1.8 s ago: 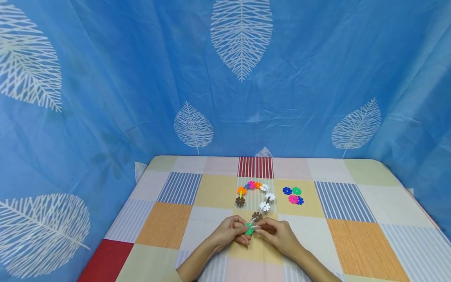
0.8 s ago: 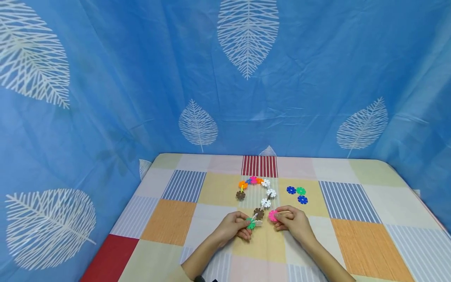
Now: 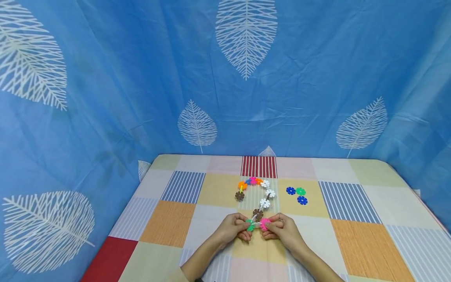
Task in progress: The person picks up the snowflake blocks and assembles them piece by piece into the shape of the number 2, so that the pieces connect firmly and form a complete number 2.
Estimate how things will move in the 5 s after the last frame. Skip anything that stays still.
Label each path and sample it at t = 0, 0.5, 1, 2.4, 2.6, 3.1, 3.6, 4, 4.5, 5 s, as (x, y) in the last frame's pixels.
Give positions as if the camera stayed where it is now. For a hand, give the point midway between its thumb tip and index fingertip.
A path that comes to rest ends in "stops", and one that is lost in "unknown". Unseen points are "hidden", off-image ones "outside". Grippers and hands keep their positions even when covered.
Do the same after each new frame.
blue snowflake block: (302, 201) (302, 201) (303, 199) (271, 220) stops
green snowflake block: (300, 191) (300, 191) (300, 191) (300, 191) (300, 191) (300, 191) (301, 189) (297, 202) (281, 222) (279, 224)
right hand: (268, 224) (272, 217) (304, 201) (276, 223) (275, 224) (280, 209) (301, 189) (297, 199) (282, 217) (280, 220)

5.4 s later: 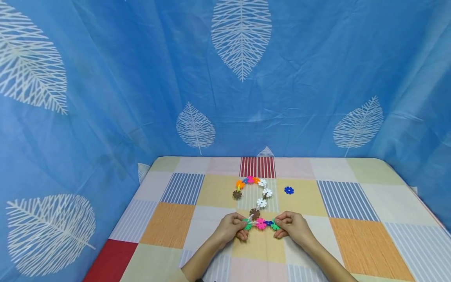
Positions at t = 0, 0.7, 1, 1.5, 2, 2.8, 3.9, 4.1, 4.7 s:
blue snowflake block: (289, 190) (289, 190) (289, 189) (285, 213) (283, 222) stops
right hand: (277, 223) (290, 197) (293, 189) (288, 213) (286, 223) (288, 226) stops

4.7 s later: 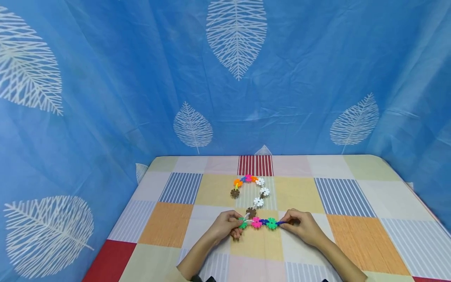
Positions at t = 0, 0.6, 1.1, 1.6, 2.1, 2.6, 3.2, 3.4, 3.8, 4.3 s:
multicolored snowflake block chain: (259, 202) (259, 203) (259, 203) (259, 203) (258, 203) (259, 203) (259, 203) (259, 204) (261, 204) (271, 205)
pink snowflake block: (256, 223) (256, 223) (256, 223) hidden hidden hidden hidden (260, 227) (258, 225) (266, 225)
blue snowflake block: (264, 222) (264, 222) (264, 223) (264, 223) (263, 223) (263, 223) (264, 224) (264, 224) (266, 224) (274, 225)
green snowflake block: (272, 224) (271, 224) (271, 224) (270, 225) (270, 224) (270, 225) (270, 226) (271, 225) (273, 226) (282, 228)
blue snowflake block: (280, 223) (280, 222) (280, 222) (280, 223) (279, 223) (278, 224) (278, 225) (279, 224) (282, 226) (291, 229)
left hand: (246, 222) (245, 222) (245, 210) (275, 226) (275, 226) (274, 227) (274, 227) (273, 225) (249, 222) (255, 224)
right hand: (283, 226) (282, 225) (281, 225) (282, 226) (282, 226) (280, 227) (280, 228) (282, 229) (283, 230) (291, 233)

